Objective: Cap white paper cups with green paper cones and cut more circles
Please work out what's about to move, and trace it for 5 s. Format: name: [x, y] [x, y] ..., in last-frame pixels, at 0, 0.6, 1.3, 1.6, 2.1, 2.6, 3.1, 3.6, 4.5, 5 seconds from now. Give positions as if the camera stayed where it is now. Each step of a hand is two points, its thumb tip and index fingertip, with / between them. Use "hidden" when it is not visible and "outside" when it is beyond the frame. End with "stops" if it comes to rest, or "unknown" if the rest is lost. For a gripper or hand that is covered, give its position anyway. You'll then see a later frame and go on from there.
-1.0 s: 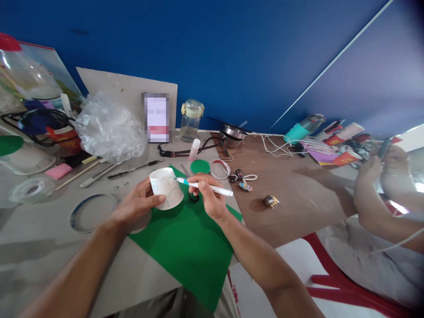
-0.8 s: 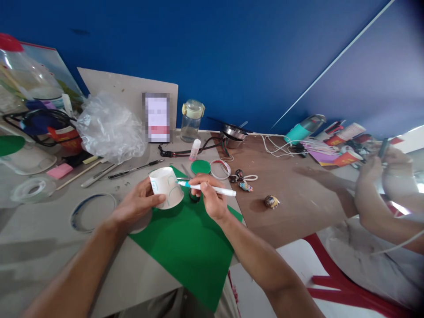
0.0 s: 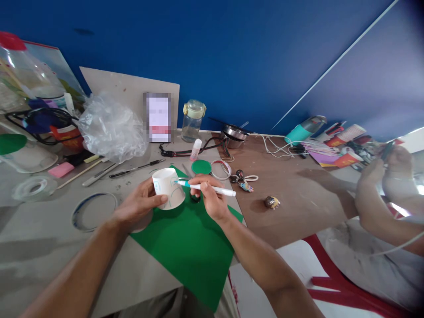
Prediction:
white paper cup: [169, 188] [168, 186] [168, 181] [169, 180] [166, 177] [150, 168] [147, 169] [145, 167] stops
white marker with teal band: [207, 188] [215, 178] [190, 186] [190, 185] [191, 185] [203, 180] [204, 179] [209, 182] [184, 214] [184, 208]
left hand: [172, 195]/[174, 181] [171, 193]/[172, 181] [175, 190]/[169, 175] [173, 189]/[168, 172] [170, 185]/[159, 170] [155, 176]/[143, 165] [153, 176]/[141, 163] unknown
right hand: [202, 183]/[188, 186] [211, 171]/[202, 159] [170, 199]/[181, 169] [176, 196]/[182, 169] [177, 193]/[182, 170] [189, 182]/[196, 164] [190, 180]/[198, 164] [195, 185]/[198, 167] [172, 217]/[162, 204] [175, 209]/[162, 198]

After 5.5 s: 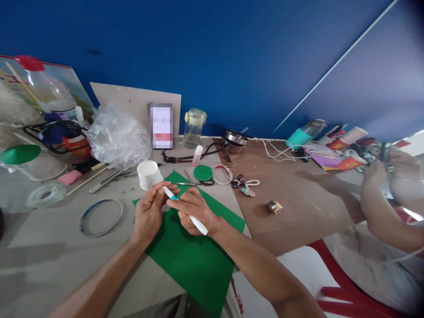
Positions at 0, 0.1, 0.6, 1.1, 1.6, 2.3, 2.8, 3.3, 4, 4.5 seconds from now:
white marker with teal band: [189, 214] [187, 215] [179, 215] [182, 218] [189, 196] [166, 185] [164, 183] [164, 183] [164, 183] hidden
white marker cap: [168, 192] [168, 191] [164, 190] [166, 192] [180, 173] [174, 165] stops
green paper circle: [203, 173] [203, 173] [203, 173] [203, 173] [203, 173] [203, 173] [203, 173] [201, 173] [200, 169] [164, 180]
left hand: [167, 187]/[170, 185] [167, 186]/[170, 184] [165, 183]/[166, 182] [165, 184]/[167, 185] [134, 181]/[141, 175] [124, 177]/[125, 169] [140, 182]/[148, 183] [145, 182]/[151, 184] [152, 182]/[159, 184] [168, 186]/[166, 192]
right hand: [177, 212]/[164, 203] [176, 212]/[163, 205] [172, 213]/[163, 212] [174, 213]/[167, 215] [182, 193]/[177, 182] [183, 183]/[176, 165] [223, 174]/[220, 172] [209, 167]/[212, 166] [208, 161]/[212, 169] [182, 175]/[183, 184]

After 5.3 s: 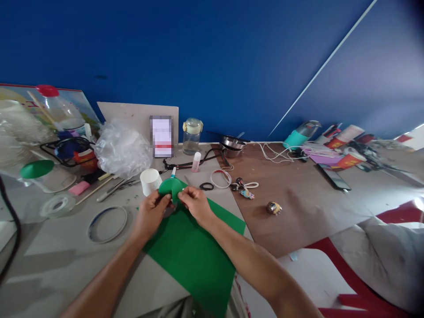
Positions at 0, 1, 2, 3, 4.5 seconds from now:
left hand: [173, 195]/[172, 198] [176, 195]/[173, 198] [176, 195]/[172, 200] [177, 196]/[172, 199] [176, 196]/[168, 187]
right hand: [178, 193]/[182, 199] [184, 188]/[187, 195] [175, 195]/[183, 202] [176, 194]/[182, 201] [182, 190]/[184, 188]

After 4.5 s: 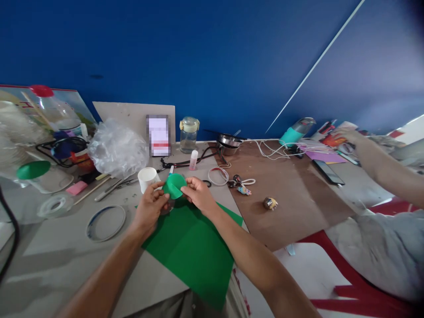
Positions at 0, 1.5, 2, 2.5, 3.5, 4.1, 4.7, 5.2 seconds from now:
green paper circle: [174, 185] [179, 199] stops
pink and white glue bottle: [193, 160] [192, 160] [193, 161] [184, 188] [196, 183] [192, 192] [194, 192] [191, 189]
left hand: [174, 194]/[165, 185] [170, 202]/[174, 191] [172, 203]/[175, 192] [174, 203]/[176, 197] [176, 208]/[176, 200] [178, 210]/[177, 201] [178, 207]/[178, 200] [175, 207]/[177, 201]
right hand: [180, 188]/[182, 185] [190, 164]/[198, 157] [191, 159]/[191, 162] [182, 188]/[183, 191] [194, 184]/[193, 180] [188, 198]/[186, 193] [194, 199]/[188, 191] [188, 200]/[183, 178]

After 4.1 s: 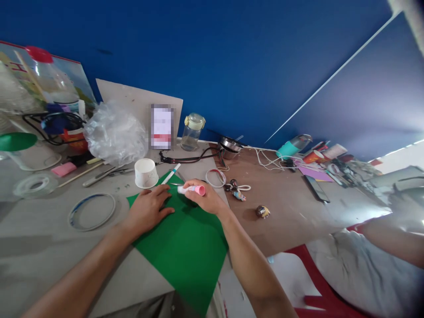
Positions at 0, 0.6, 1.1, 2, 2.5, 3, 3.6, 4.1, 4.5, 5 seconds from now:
pink and white glue bottle: [192, 190] [193, 190] [191, 186] [191, 188] [192, 196] [192, 198] [190, 195] [192, 199] [189, 195] [192, 200]
right hand: [185, 195]/[183, 191] [190, 197]/[185, 188] [185, 197]/[182, 175] [186, 198]/[180, 184] [186, 203]/[179, 196] [186, 206]/[180, 199] [186, 204]/[179, 196] [185, 207]/[179, 199] stops

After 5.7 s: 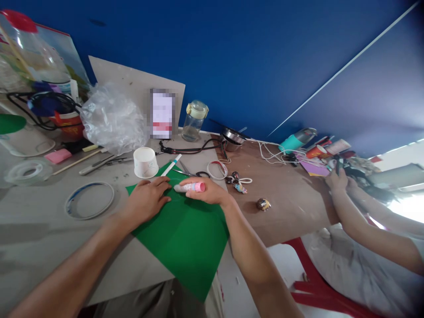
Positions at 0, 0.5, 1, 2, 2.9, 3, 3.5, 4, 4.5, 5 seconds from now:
pink and white glue bottle: [191, 187] [194, 189] [193, 189] [192, 185] [194, 189] [190, 186] [200, 163] [199, 162] [199, 161] [206, 155]
left hand: [168, 195]/[171, 190] [167, 195]/[171, 189] [168, 195]/[171, 189] [167, 195]/[171, 189] [167, 195]/[171, 190] [168, 195]/[171, 190] [167, 192]/[170, 187] [166, 190]/[165, 184] [167, 192]/[166, 185] [161, 180]/[161, 182]
right hand: [186, 196]/[179, 187] [188, 197]/[181, 189] [187, 197]/[181, 188] [186, 195]/[180, 187] [186, 196]/[180, 189] [187, 196]/[180, 188] [200, 169]/[198, 157] unknown

